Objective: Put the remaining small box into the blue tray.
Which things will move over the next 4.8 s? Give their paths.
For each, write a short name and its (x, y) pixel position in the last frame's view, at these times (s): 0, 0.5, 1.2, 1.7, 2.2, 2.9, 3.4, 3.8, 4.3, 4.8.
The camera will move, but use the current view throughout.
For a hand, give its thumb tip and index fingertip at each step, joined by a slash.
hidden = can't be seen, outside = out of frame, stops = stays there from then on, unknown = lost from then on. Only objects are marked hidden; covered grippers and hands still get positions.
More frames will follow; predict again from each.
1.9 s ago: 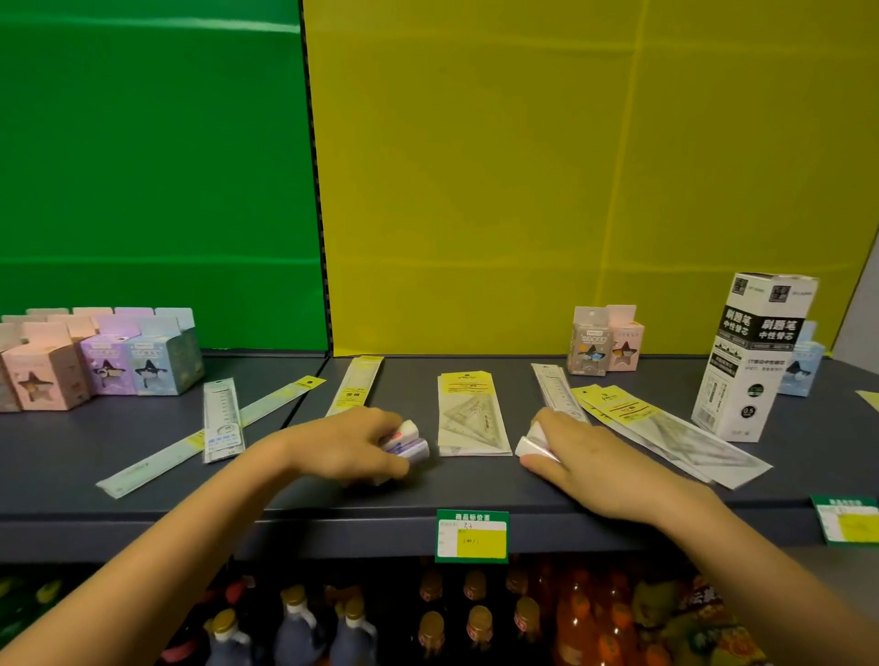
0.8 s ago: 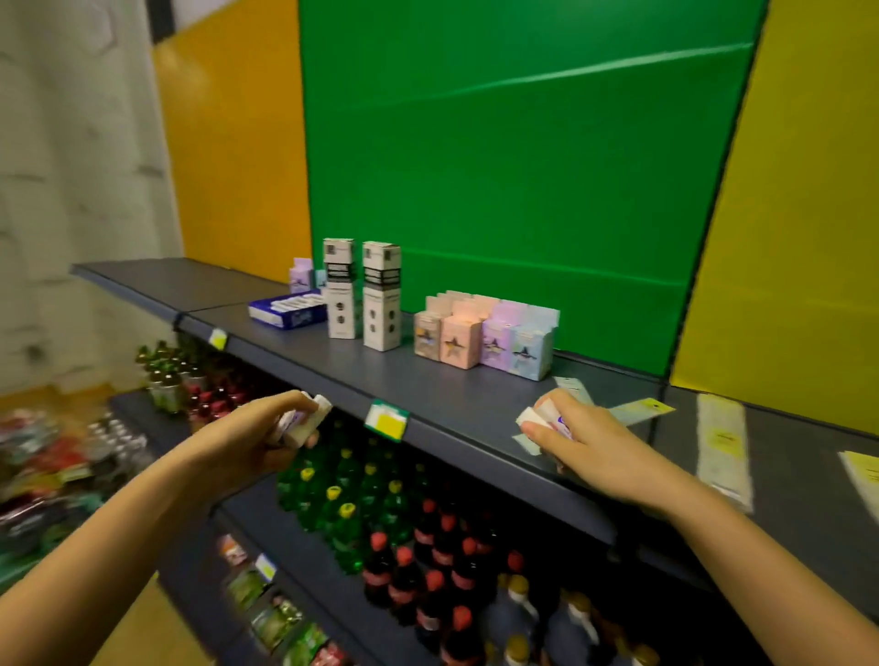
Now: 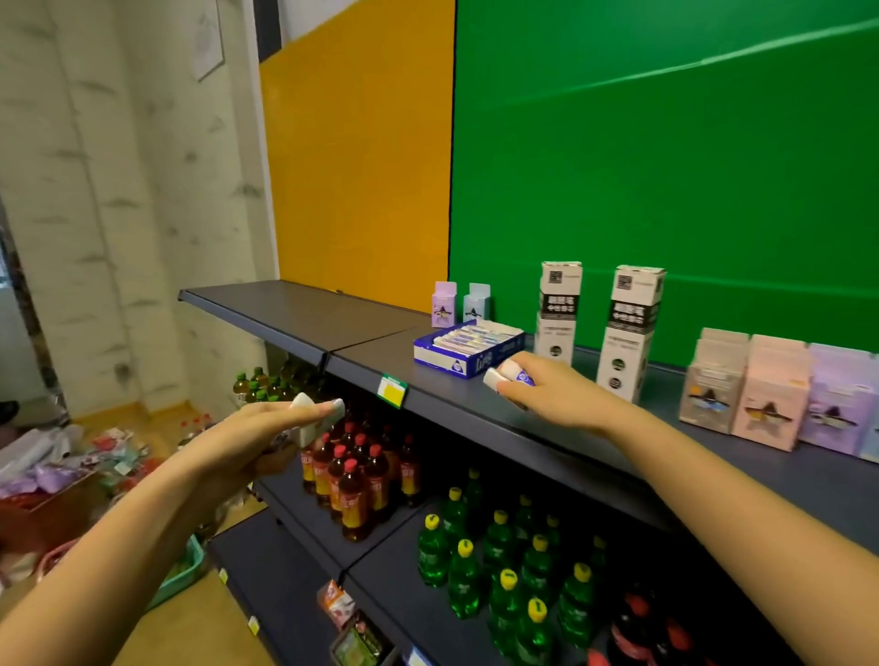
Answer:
white erasers in blue sleeves: (316, 411) (366, 308) (440, 321) (443, 335) (432, 315) (436, 340) (442, 348) stops
white erasers in blue sleeves: (508, 375) (461, 316) (478, 341) (480, 346) (478, 326) (461, 348) (461, 353) stops
left hand: (347, 418)/(325, 440) (383, 310)/(376, 324) (442, 334)/(441, 328) (442, 346)/(449, 341) (433, 320)/(438, 330) (432, 340)/(442, 334) (434, 344)/(445, 342) stops
right hand: (491, 377)/(501, 379) (443, 314)/(458, 322) (455, 344)/(466, 339) (455, 352)/(463, 341) (449, 324)/(462, 336) (451, 346)/(452, 335) (456, 351)/(454, 344) (455, 350)/(460, 348) stops

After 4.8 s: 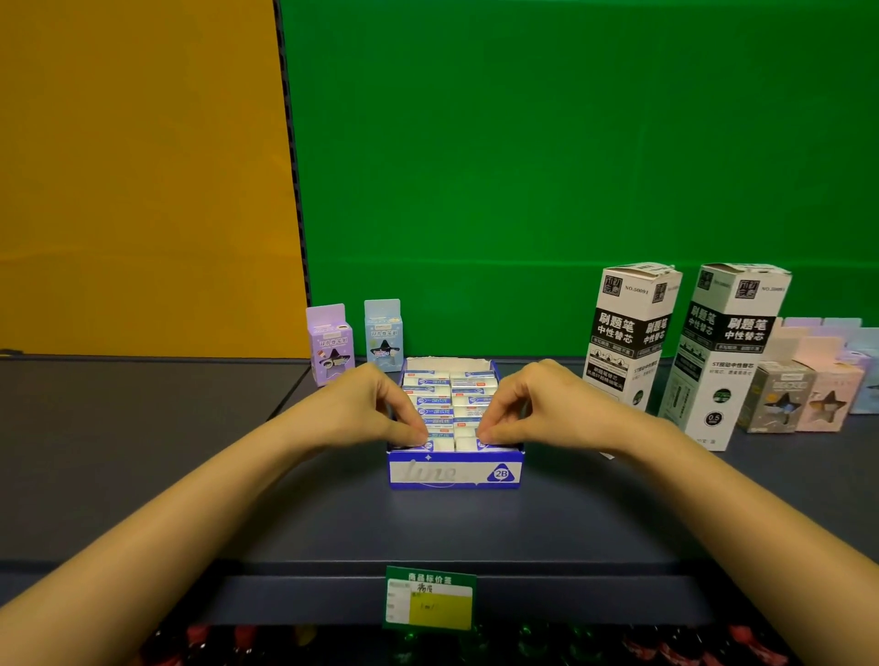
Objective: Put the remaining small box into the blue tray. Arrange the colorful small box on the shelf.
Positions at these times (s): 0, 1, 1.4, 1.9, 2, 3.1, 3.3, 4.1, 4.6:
small purple box: (332, 349) (332, 346) (332, 348) (324, 282) (347, 295) outside outside outside outside
small light blue box: (385, 338) (385, 338) (382, 339) (418, 277) (458, 296) hidden outside outside outside
left hand: (426, 431)/(433, 427) (348, 351)/(308, 318) (346, 360)/(333, 336) (340, 295)/(322, 261) (365, 307)/(350, 265) unknown
right hand: (478, 435)/(472, 428) (390, 332)/(403, 289) (385, 347)/(392, 311) (420, 256)/(438, 242) (461, 269)/(472, 256) unknown

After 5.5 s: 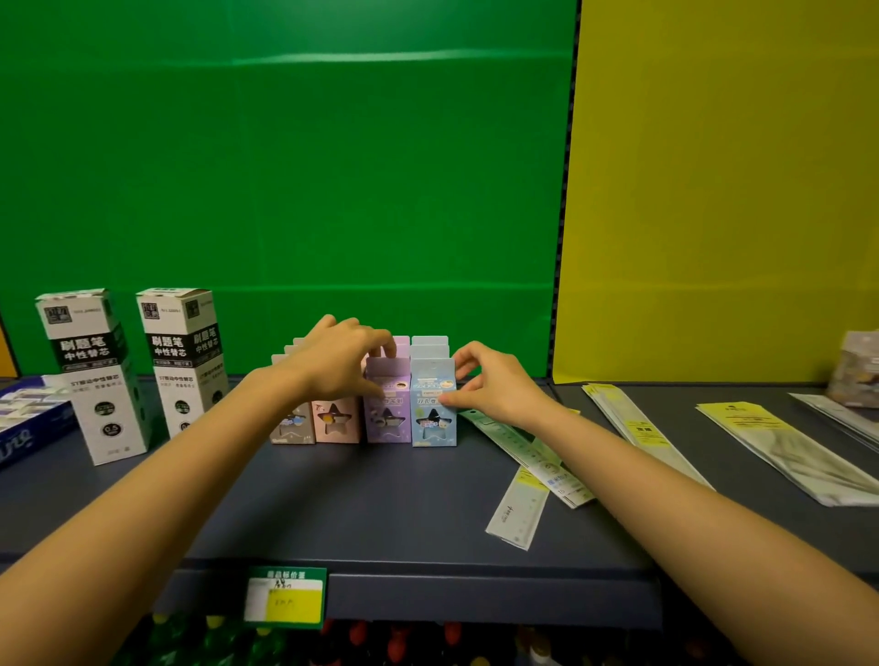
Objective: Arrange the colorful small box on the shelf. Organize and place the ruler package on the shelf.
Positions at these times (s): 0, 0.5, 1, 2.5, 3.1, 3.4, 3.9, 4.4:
ruler package with yellow label: (529, 488) (529, 488) (529, 488) (526, 450) (595, 414) (637, 419) (653, 438) (658, 442)
white ruler package: (530, 457) (530, 457) (530, 457) (635, 379) (775, 413) (870, 405) outside outside
left hand: (390, 383)/(396, 344) (383, 380)/(392, 346) (499, 464)/(486, 458) (525, 469)/(502, 457) (593, 430)/(598, 444) (633, 418)/(633, 450) (649, 433)/(647, 462) (671, 421)/(641, 431)
right hand: (436, 397)/(448, 367) (432, 394)/(444, 363) (495, 450)/(543, 451) (610, 379)/(611, 371) (752, 398)/(744, 393) (841, 391)/(825, 384) outside outside

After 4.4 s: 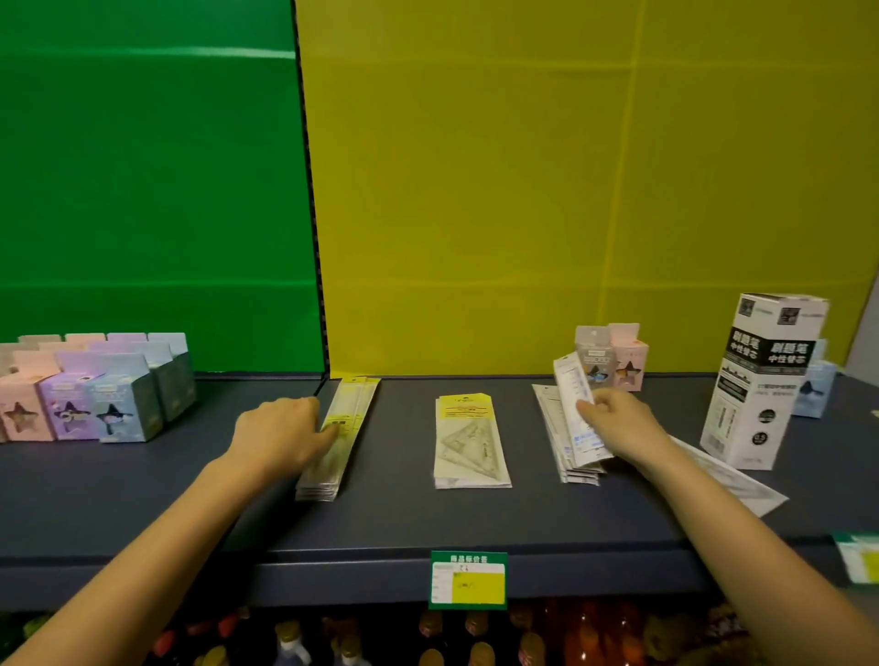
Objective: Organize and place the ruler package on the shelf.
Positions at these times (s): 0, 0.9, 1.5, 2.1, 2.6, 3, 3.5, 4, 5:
white ruler package: (581, 408) (569, 430) stops
yellow-topped set square packages: (731, 479) (731, 479) (731, 479) (671, 450) (665, 452) (676, 432) (667, 423) (520, 389) (458, 429)
yellow-topped set square packages: hidden outside outside outside outside outside outside outside (522, 416)
left hand: (340, 412)/(311, 422) (520, 419)/(492, 431) (776, 466)/(691, 457) (732, 463)/(638, 419) (737, 472)/(619, 406) (743, 465)/(640, 384) (703, 434)/(614, 372) (551, 399)/(474, 363) (469, 437)/(442, 406)
right hand: (576, 400)/(577, 412) (680, 437)/(668, 431) outside outside outside outside outside outside (520, 410)/(517, 398)

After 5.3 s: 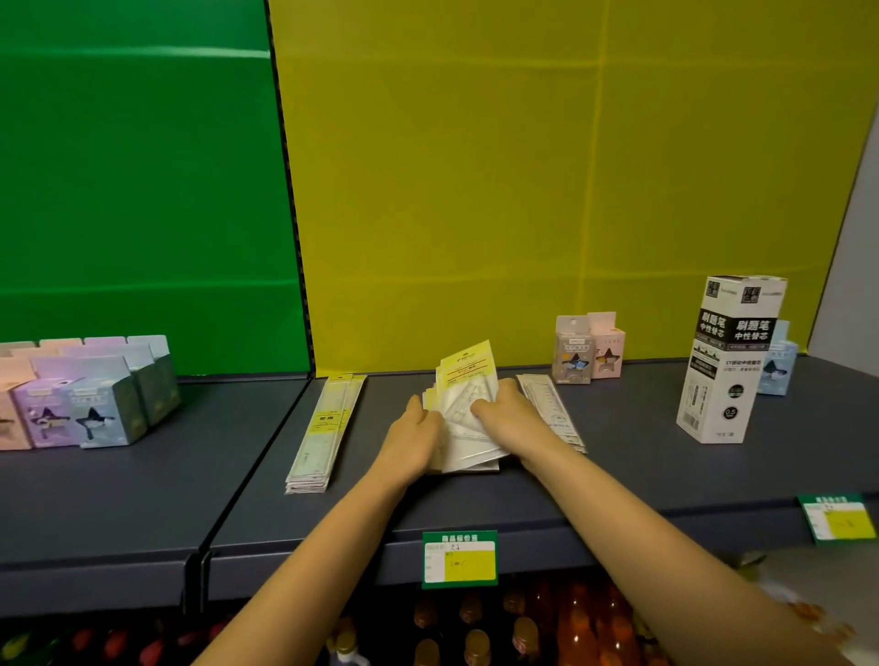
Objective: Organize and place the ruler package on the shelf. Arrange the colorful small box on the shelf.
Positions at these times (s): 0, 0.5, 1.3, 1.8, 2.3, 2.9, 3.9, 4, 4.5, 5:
yellow-topped set square packages: (442, 439) (452, 434) (457, 428) (457, 428) (457, 425) (449, 425) (446, 410) stops
yellow-topped set square packages: (470, 405) (462, 424) (457, 422) (457, 422) (456, 420) (449, 418) (446, 404) stops
small purple box: (721, 351) (721, 351) (721, 351) (721, 351) (721, 351) (721, 351) (721, 351) (721, 351) (721, 351) (717, 295)
small light blue box: (776, 364) (776, 364) (776, 364) (776, 364) (776, 364) (776, 364) (776, 364) (776, 364) (773, 355) (790, 317)
left hand: (435, 412)/(453, 398) (429, 417)/(440, 410) (431, 396)/(429, 406) (455, 416)/(452, 396) (470, 467)/(443, 407) (434, 423)/(423, 398) (647, 336)/(659, 333) (651, 318)/(660, 317) (631, 340)/(627, 319) (704, 305)/(718, 285)
right hand: (477, 400)/(490, 395) (475, 423)/(489, 402) (472, 397)/(466, 389) (462, 423)/(452, 410) (458, 466)/(457, 410) (462, 418)/(449, 405) (824, 358)/(818, 339) (800, 358)/(809, 326) (765, 361)/(762, 337) (779, 317)/(780, 299)

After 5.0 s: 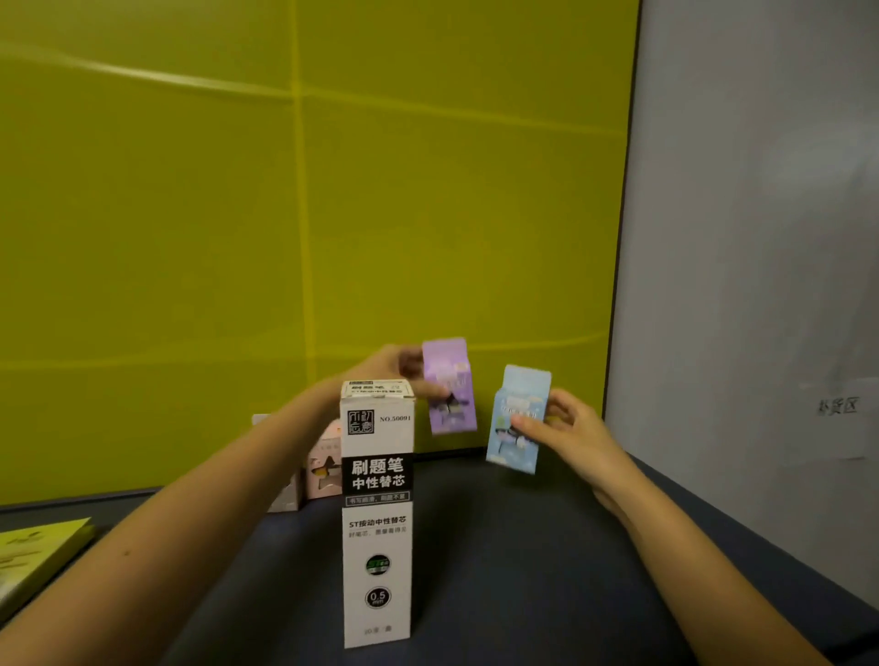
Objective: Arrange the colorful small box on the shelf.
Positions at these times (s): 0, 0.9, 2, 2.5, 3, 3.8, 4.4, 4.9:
small purple box: (449, 387) outside hidden outside outside outside outside hidden
small light blue box: (518, 420) outside outside outside outside outside outside hidden
left hand: (436, 399)/(451, 374) outside unknown
right hand: (511, 419)/(518, 392) outside outside outside outside outside unknown

